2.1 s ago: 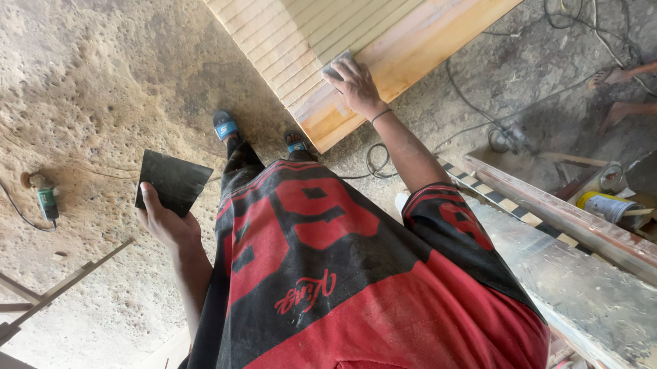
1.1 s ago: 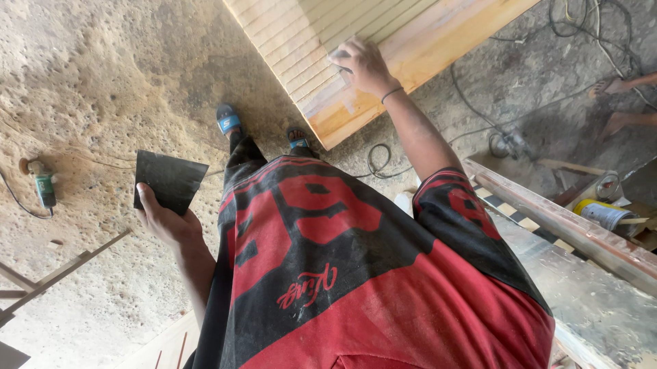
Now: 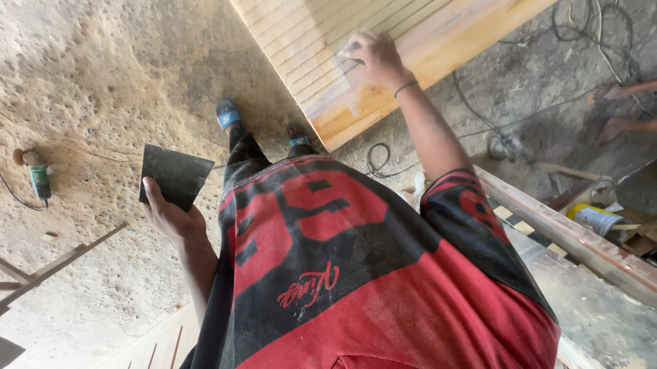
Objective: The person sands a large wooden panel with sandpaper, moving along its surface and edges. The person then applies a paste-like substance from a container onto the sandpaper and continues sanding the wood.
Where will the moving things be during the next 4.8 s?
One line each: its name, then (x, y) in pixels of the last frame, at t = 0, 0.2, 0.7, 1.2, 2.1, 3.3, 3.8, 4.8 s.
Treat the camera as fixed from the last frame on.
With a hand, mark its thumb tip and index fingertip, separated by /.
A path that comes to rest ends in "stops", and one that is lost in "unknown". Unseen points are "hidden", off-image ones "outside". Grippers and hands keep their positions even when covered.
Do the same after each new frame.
large dark metal scraper plate: (176, 175) (173, 176) (178, 169) (177, 157) (175, 170) (144, 85) (204, 22) outside
small metal scraper blade: (349, 57) (342, 53) (340, 47) (342, 41) (345, 47) (238, 84) (254, 66) (322, 53)
left hand: (143, 183)/(153, 179) (140, 184)/(149, 180) (146, 176)/(155, 175) (144, 164)/(153, 162) (141, 176)/(151, 168) (122, 73)/(149, 71) outside outside
right hand: (350, 53)/(340, 55) (343, 60)/(331, 54) (345, 65)/(326, 52) (345, 68)/(331, 57) (353, 44)/(340, 34) (240, 111)/(219, 84) (241, 102)/(224, 74) (321, 60)/(322, 51)

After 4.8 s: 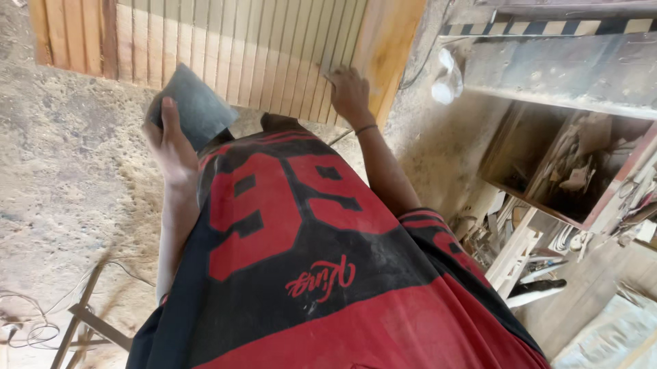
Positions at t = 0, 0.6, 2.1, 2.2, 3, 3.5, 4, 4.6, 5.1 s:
large dark metal scraper plate: (197, 106) (193, 95) (231, 92) (239, 85) (273, 114) (379, 202) (472, 134) outside (309, 70)
small metal scraper blade: (328, 72) (328, 61) (331, 80) (327, 83) (315, 152) (416, 216) (518, 142) (446, 22) (412, 20)
left hand: (163, 97)/(180, 97) (157, 89)/(171, 80) (188, 80)/(214, 62) (196, 75)/(229, 52) (253, 82)/(277, 85) (402, 192)/(392, 183) (491, 118)/(488, 117) outside (300, 72)/(286, 66)
right hand: (333, 79)/(326, 70) (333, 65)/(324, 55) (323, 97)/(315, 84) (328, 93)/(319, 82) (312, 175)/(310, 153) (424, 209)/(422, 214) (514, 145)/(524, 140) (450, 16)/(445, 19) (412, 11)/(406, 14)

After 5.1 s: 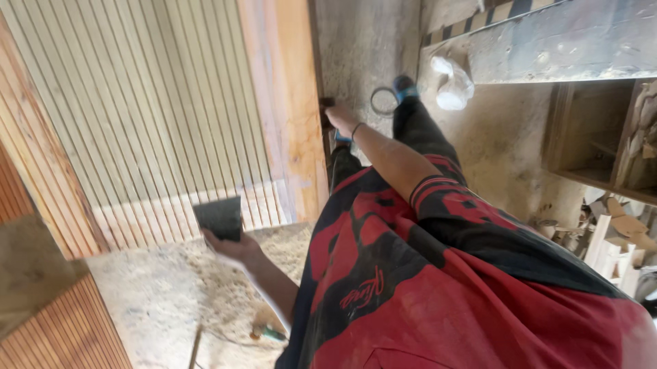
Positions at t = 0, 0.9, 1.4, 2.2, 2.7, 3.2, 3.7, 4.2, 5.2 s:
large dark metal scraper plate: (219, 217) outside outside outside outside outside outside outside outside
small metal scraper blade: (326, 113) outside outside outside outside outside outside outside outside
left hand: (201, 231)/(201, 220) outside outside outside outside outside outside outside outside
right hand: (320, 108)/(320, 110) outside outside outside unknown

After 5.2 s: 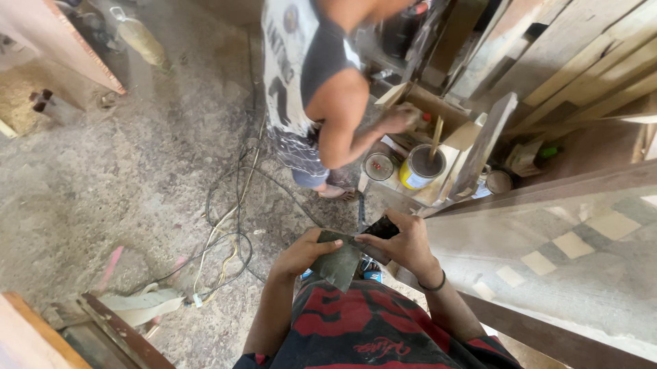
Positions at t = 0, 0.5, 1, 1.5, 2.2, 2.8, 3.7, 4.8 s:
large dark metal scraper plate: (337, 260) (345, 249) (347, 232) (332, 198) (356, 205) (416, 228) (404, 226) (386, 197)
small metal scraper blade: (378, 238) (383, 235) (379, 235) (507, 242) (568, 280) (430, 230) hidden hidden
left hand: (340, 243)/(343, 245) (346, 235)/(341, 234) (348, 222)/(350, 219) (323, 186)/(331, 184) (345, 193)/(347, 188) (406, 216)/(401, 209) (458, 359)/(474, 368) (302, 206)/(309, 194)
right hand: (360, 240)/(391, 233) (369, 237)/(398, 231) (365, 237)/(393, 229) (504, 247)/(514, 243) (575, 273)/(569, 278) (423, 234)/(419, 229) (416, 220)/(411, 214) (391, 195)/(397, 180)

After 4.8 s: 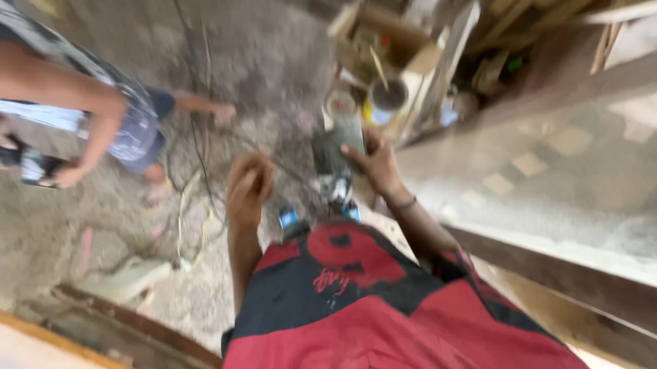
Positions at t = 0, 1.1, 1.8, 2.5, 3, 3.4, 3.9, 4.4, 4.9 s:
large dark metal scraper plate: (339, 147) (313, 67) (324, 89) (327, 86) (337, 87) (335, 90) (351, 87) (354, 82) (360, 70)
small metal scraper blade: hidden hidden (299, 85) (307, 83) (317, 83) (315, 86) (329, 83) (333, 74) (339, 62)
wooden stirring stick: (380, 69) (359, 49) (376, 92) (389, 126) (374, 143) (376, 140) (384, 137) (379, 133) (360, 121)
left hand: (248, 171)/(256, 155) (303, 68)/(300, 68) (309, 85)/(303, 87) (315, 78)/(309, 81) (329, 78)/(319, 81) (327, 82)/(317, 84) (341, 78)/(331, 84) (342, 75)/(340, 77) (349, 68)/(346, 72)
right hand: (344, 144)/(349, 126) (361, 58)/(373, 42) (402, 99)/(404, 100) (395, 130)/(392, 137) (379, 151)/(376, 155) (379, 145)/(367, 152) (381, 137)/(366, 146) (376, 136)/(368, 143) (368, 116)/(365, 127)

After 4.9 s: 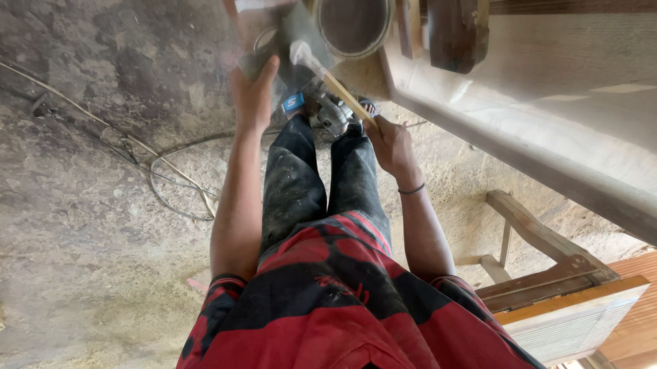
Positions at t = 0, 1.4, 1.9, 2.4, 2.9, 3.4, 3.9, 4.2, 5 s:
large dark metal scraper plate: (293, 46) (269, 51) (261, 58) (283, 144) (248, 125) (207, 140) (217, 139) stops
small metal scraper blade: (251, 65) (235, 60) (222, 76) (256, 90) (287, 102) (299, 77) (299, 76) (297, 75) (294, 74)
wooden stirring stick: (339, 89) (354, 85) (374, 27) (404, 37) stops
left hand: (274, 61)/(275, 70) (254, 51)/(254, 42) (240, 82)/(211, 81) (266, 145)/(251, 119) (219, 133)/(226, 125) (172, 148)/(190, 133) (183, 148)/(201, 130) (185, 151)/(202, 133) (184, 151)/(192, 126)
right hand: (368, 123)/(372, 136) (388, 108)/(379, 119) (371, 34)/(375, 27) (276, 146)/(263, 122) (298, 90)/(284, 86) (301, 84)/(292, 71) (299, 83)/(292, 67) (299, 87)/(292, 66) (295, 83)/(290, 66)

